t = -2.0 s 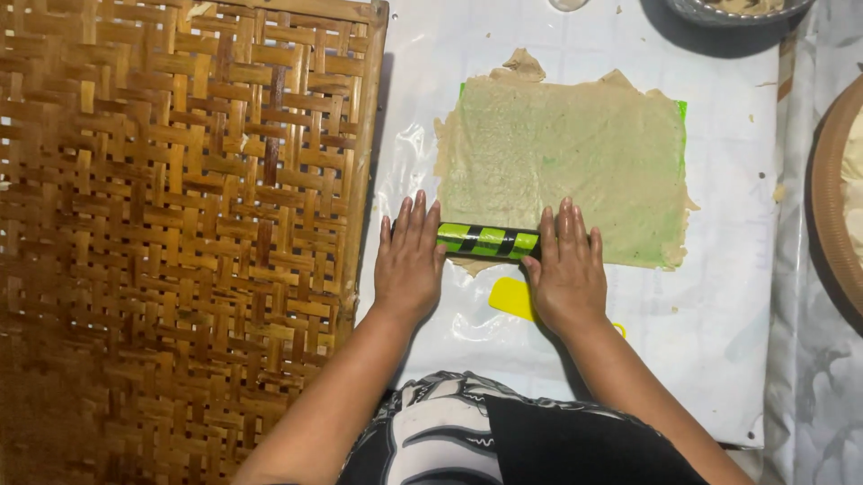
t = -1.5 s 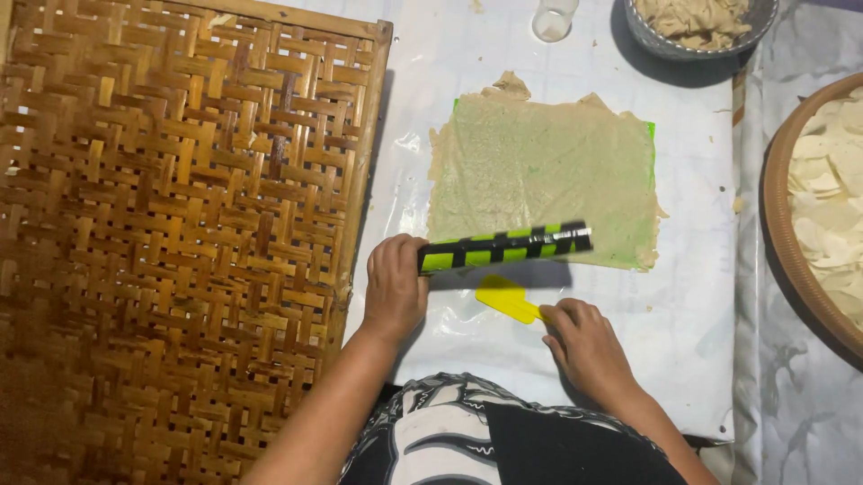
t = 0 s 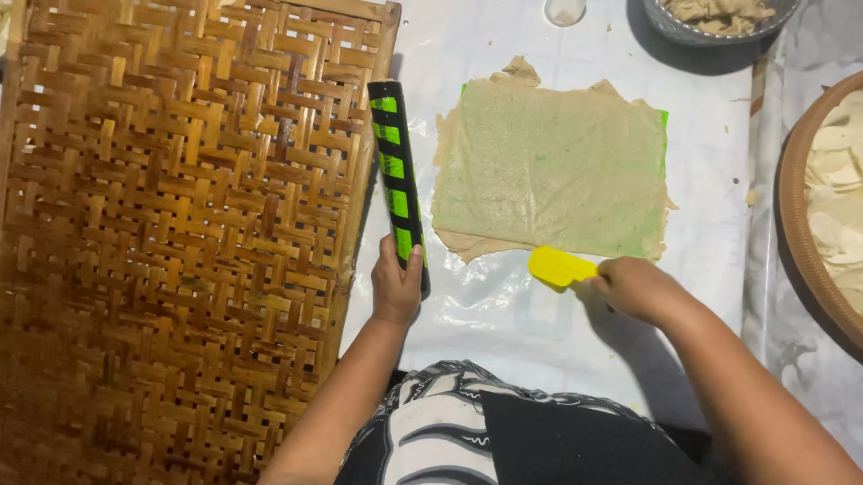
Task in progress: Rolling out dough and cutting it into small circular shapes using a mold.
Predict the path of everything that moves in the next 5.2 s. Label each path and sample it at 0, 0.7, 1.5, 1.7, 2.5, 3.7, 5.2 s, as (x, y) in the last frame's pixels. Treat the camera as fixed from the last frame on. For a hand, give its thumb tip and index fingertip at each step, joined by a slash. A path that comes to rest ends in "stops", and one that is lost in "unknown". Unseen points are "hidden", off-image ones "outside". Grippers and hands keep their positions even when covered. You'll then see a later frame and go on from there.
green and black striped rolling pin: (399, 189) (395, 185) (443, 174) (528, 176) (619, 168) (628, 135) (627, 148)
yellow plastic spatula: (574, 272) (536, 262) (689, 198) (624, 274) (633, 259) stops
left hand: (418, 248)/(408, 240) (419, 251)/(408, 241) (453, 245)/(432, 235) (494, 238)/(473, 206) (595, 137)/(582, 106) (612, 115)/(590, 78) (634, 96)/(618, 62)
right hand: (595, 282)/(603, 292) (548, 279)/(552, 290) (708, 202)/(690, 218) (637, 294)/(636, 257) (659, 157)/(694, 137) (649, 138)/(688, 110) (676, 114)/(696, 92)

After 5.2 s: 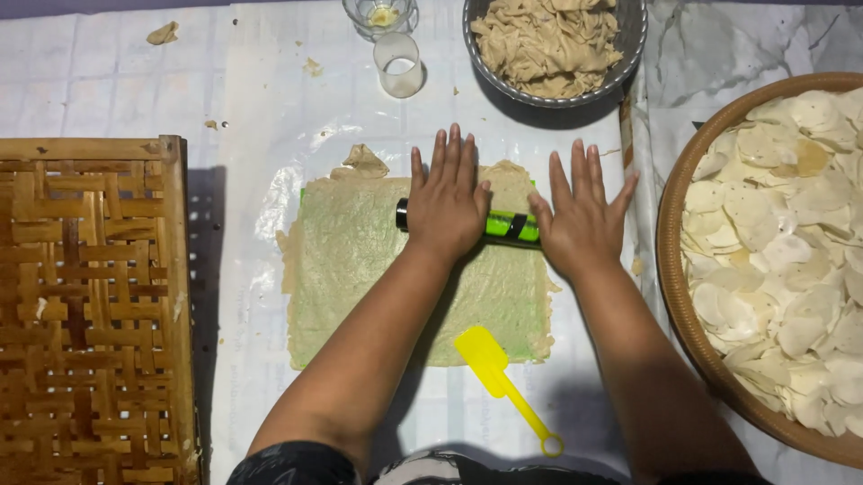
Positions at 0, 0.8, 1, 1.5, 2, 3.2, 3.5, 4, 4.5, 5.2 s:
green and black striped rolling pin: (496, 226) (479, 203) (499, 207) (466, 234) (469, 175) (416, 172) (417, 164) (618, 246) (637, 267) (647, 248)
left hand: (486, 178)/(468, 139) (403, 147)/(382, 103) (359, 223)/(323, 183) (420, 251)/(399, 205) (404, 116)/(383, 79) (353, 132)/(335, 103) (335, 116)/(303, 75) (399, 332)/(376, 283) (410, 341)/(388, 296) (407, 346)/(384, 302)
right hand: (533, 189)/(555, 156) (533, 203)/(539, 192) (539, 236)/(531, 194) (488, 247)/(506, 207) (491, 123)/(513, 133) (407, 142)/(433, 123) (424, 184)/(417, 153) (600, 284)/(641, 263) (620, 310)/(660, 270) (426, 108)/(416, 64)

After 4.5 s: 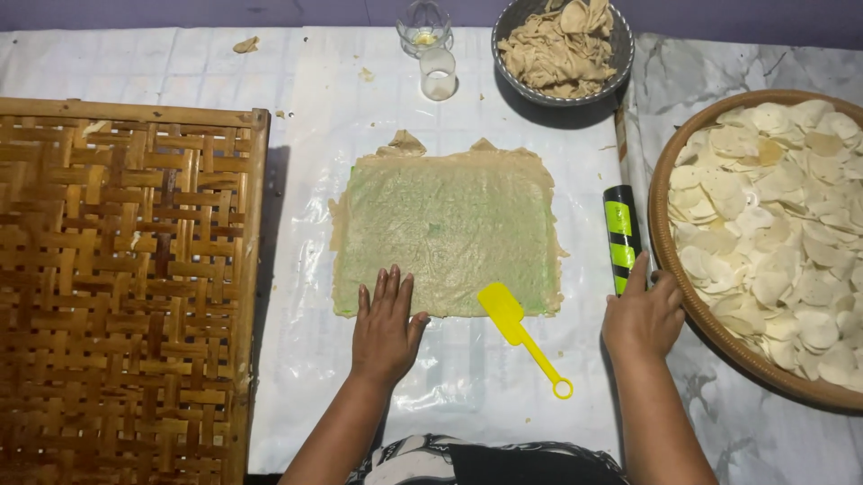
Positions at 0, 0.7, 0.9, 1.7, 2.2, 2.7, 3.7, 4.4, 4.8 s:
green and black striped rolling pin: (626, 263) (635, 241) stops
yellow plastic spatula: (518, 331) (518, 331) (518, 331) (515, 325) (464, 295) (412, 225) stops
translucent cylindrical dough cutter: (438, 75) (438, 75) (430, 72) (592, 293) (548, 287) (540, 287) (542, 286) (552, 260) (536, 244)
left hand: (430, 315)/(411, 276) (427, 319)/(407, 281) (427, 320)/(408, 282) (535, 369)/(543, 355) (483, 320)/(481, 321) (422, 258)/(427, 257) (426, 318)/(426, 288) (429, 269)/(406, 261) (427, 274)/(407, 266)
right hand: (613, 296)/(645, 258) (450, 121)/(444, 88) (443, 110)/(436, 93) (592, 306)/(587, 304) (567, 302)/(561, 304) (568, 300)/(561, 307) (532, 272)/(548, 265) (559, 234)/(567, 230) (529, 232)/(545, 228)

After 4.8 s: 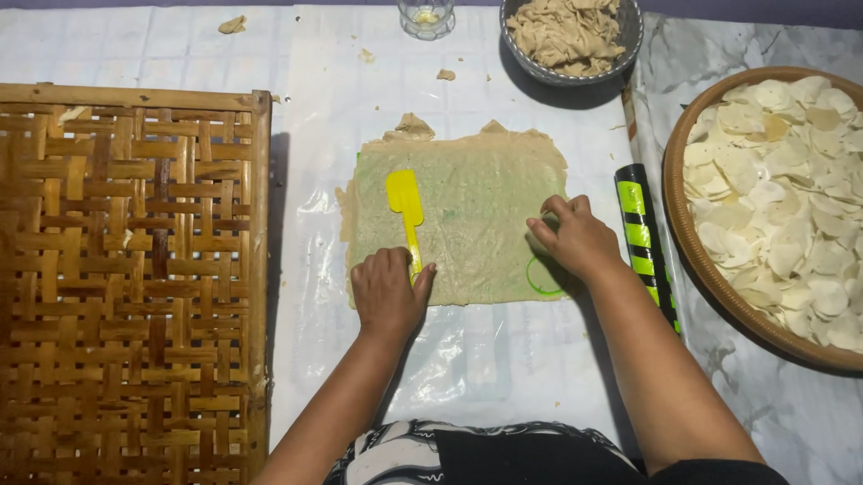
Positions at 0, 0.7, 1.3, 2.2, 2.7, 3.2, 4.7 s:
yellow plastic spatula: (410, 220) (422, 214) (423, 208) (398, 205) stops
translucent cylindrical dough cutter: (546, 233) (546, 231) (538, 197) (532, 157) (533, 160) (494, 149) (495, 180)
left hand: (430, 268)/(407, 262) (408, 259)/(399, 250) (402, 250)/(399, 242) (379, 257)/(372, 237) (376, 256)/(371, 242) (376, 254)/(373, 243) (395, 259)/(394, 246)
right hand: (532, 221)/(546, 217) (535, 214)/(548, 212) (524, 182)/(538, 181) (518, 141)/(534, 144) (519, 145)/(534, 147) (480, 132)/(493, 129) (480, 174)/(490, 168)

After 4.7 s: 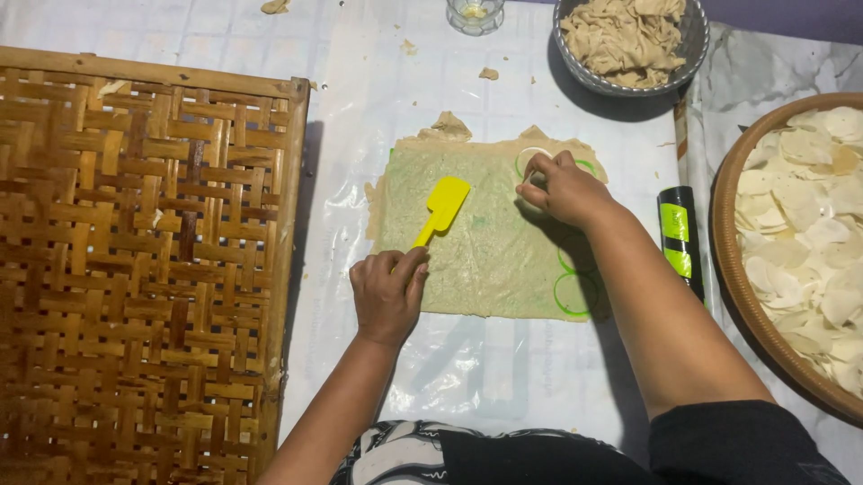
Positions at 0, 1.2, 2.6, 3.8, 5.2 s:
yellow plastic spatula: (437, 220) (437, 218) (435, 225) (425, 212) (388, 185)
translucent cylindrical dough cutter: (535, 193) (537, 237) (492, 293) (496, 255) (503, 171)
left hand: (425, 267)/(425, 253) (414, 269)/(425, 246) (413, 267)/(409, 248) (404, 267)/(415, 259) (379, 246)/(392, 229)
right hand: (521, 185)/(531, 179) (524, 226)/(534, 218) (475, 299)/(482, 279) (480, 254)/(490, 242) (490, 158)/(499, 149)

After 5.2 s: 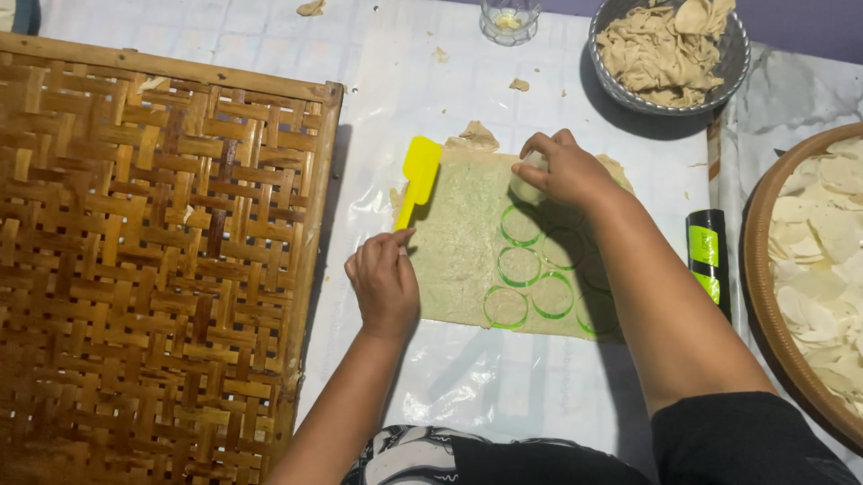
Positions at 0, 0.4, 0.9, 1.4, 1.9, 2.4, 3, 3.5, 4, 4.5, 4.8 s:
yellow plastic spatula: (414, 189) (349, 197) (353, 197) (354, 197) (354, 199) (356, 200) (355, 198) (357, 196) (363, 191) stops
translucent cylindrical dough cutter: (530, 181) (519, 186) (507, 164) (483, 171) (482, 194) (481, 207) (480, 251) (480, 252) (468, 294) (467, 291) (425, 289)
left hand: (401, 251)/(415, 233) (364, 255)/(364, 230) (366, 258)/(370, 230) (366, 260)/(370, 230) (366, 259)/(370, 230) (368, 261)/(372, 232) stops
right hand: (519, 167)/(528, 158) (505, 177)/(518, 169) (491, 153)/(506, 143) (468, 167)/(479, 157) (469, 189)/(479, 176) (466, 206)/(475, 195) (466, 250)/(474, 234) (463, 253)/(472, 240) (454, 299)/(458, 281) (452, 296)/(460, 278) (413, 291)/(421, 271)

